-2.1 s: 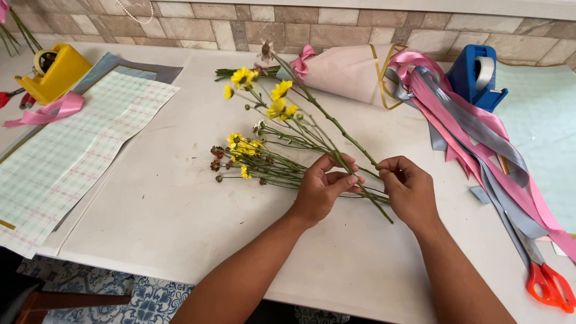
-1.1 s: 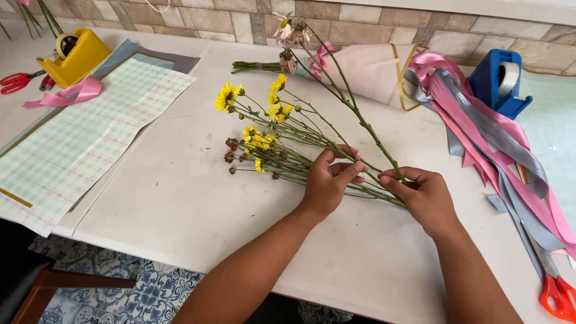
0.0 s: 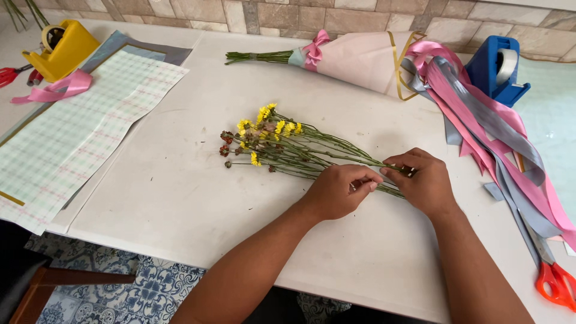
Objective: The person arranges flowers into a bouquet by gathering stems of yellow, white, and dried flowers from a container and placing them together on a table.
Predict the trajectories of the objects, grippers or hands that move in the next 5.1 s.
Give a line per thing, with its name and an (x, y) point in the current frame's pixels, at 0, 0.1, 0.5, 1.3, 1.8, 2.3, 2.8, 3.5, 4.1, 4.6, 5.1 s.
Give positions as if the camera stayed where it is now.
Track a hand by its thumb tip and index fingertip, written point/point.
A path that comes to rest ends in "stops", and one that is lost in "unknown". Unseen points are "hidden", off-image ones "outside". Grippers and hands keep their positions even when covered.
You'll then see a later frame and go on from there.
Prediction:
wilted pale pink flower stem: (324, 153) (324, 154) (312, 162) hidden hidden hidden hidden hidden hidden hidden hidden
dark red flower stem: hidden hidden hidden hidden hidden hidden hidden outside outside (575, 307) (354, 149)
left hand: (372, 183)/(377, 182) (372, 184)/(377, 183) (369, 179)/(375, 176) (403, 211)/(410, 210) outside outside outside outside outside outside (444, 224)/(446, 214)
right hand: (386, 170)/(387, 162) (385, 172)/(385, 162) (389, 171)/(387, 163) outside outside outside outside outside outside outside (483, 248)/(477, 236)

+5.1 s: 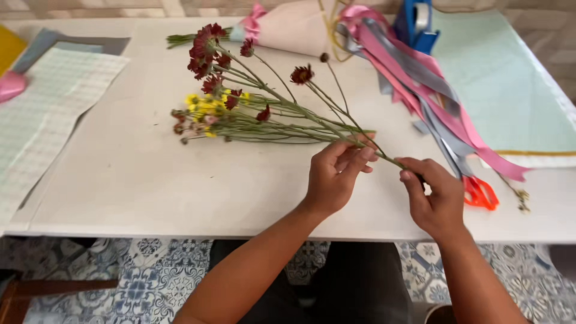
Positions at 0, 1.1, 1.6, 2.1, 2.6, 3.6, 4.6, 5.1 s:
dark red flower stem: (297, 108) (255, 113) (255, 113) hidden hidden hidden hidden hidden
left hand: (370, 153)/(372, 145) (297, 126)/(300, 119) (311, 142)/(302, 150) (448, 298)/(432, 294) outside outside stops
right hand: (406, 169)/(400, 160) (329, 122)/(331, 115) (396, 149)/(395, 151) (470, 301)/outside outside outside outside outside

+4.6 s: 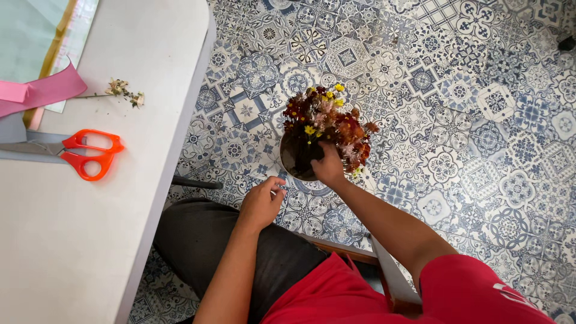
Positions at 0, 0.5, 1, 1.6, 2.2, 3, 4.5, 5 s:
orange flower stem: hidden hidden hidden hidden hidden (341, 149) (350, 141) (352, 140)
right hand: (312, 162)/(319, 144) (311, 176)/(306, 154) (312, 182)/(311, 168) (316, 167)/(320, 157) (319, 149)/(320, 146) (326, 149)/(326, 149) (341, 146)/(344, 145) (357, 138)/(359, 136)

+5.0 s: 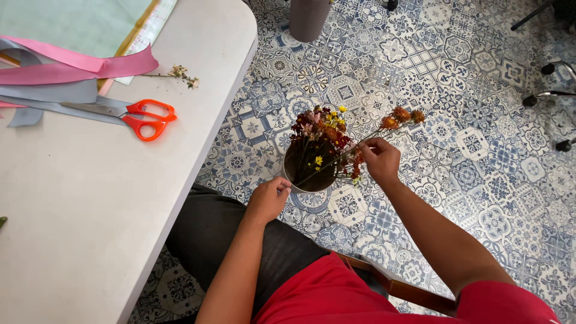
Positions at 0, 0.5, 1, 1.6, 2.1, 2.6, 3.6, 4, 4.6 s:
orange flower stem: (358, 146) (318, 115) hidden outside outside outside hidden hidden hidden
left hand: (288, 191)/(290, 187) (294, 174)/(285, 151) outside outside outside outside outside outside outside
right hand: (361, 148)/(363, 146) (292, 141)/(294, 133) outside outside outside outside outside outside outside

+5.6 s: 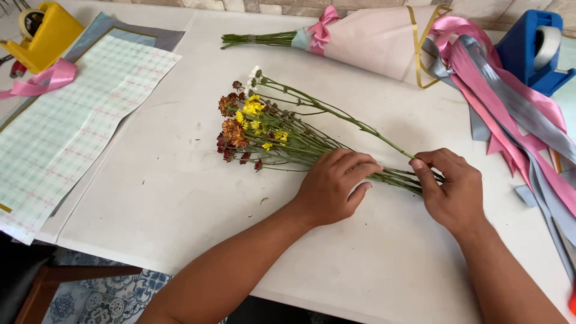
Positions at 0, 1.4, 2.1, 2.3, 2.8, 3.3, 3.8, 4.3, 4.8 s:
left hand: (366, 183)/(381, 169) (377, 182)/(387, 179) outside outside outside outside outside stops
right hand: (417, 161)/(413, 167) outside outside outside outside outside outside outside outside

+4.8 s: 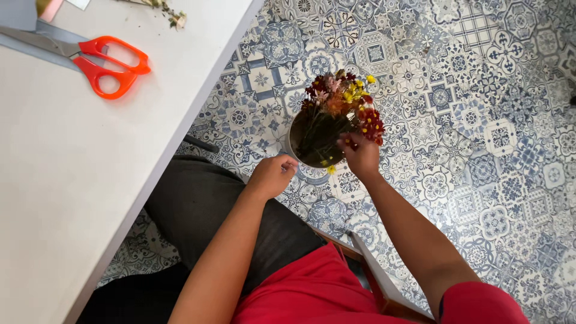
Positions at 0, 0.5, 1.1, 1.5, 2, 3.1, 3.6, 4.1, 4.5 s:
small yellow flower sprig: (329, 167) (337, 154) (345, 137) (289, 142) (287, 132) (284, 131) (277, 133) (210, 174) hidden
branching dried pink flower stem: hidden hidden hidden hidden hidden (334, 115) (348, 124) (341, 38) hidden
left hand: (294, 171)/(298, 167) (293, 171)/(298, 168) (295, 167)/(298, 147) (299, 156)/(301, 156) (293, 151)/(298, 150) (289, 149)/(294, 149) (288, 151)/(293, 149) (270, 183)/(280, 176) outside
right hand: (339, 144)/(344, 138) (325, 166)/(335, 156) (349, 136)/(346, 130) (316, 139)/(312, 111) (311, 147)/(314, 143) (314, 126)/(317, 127) (330, 132)/(331, 129) (337, 92)/(343, 91) outside

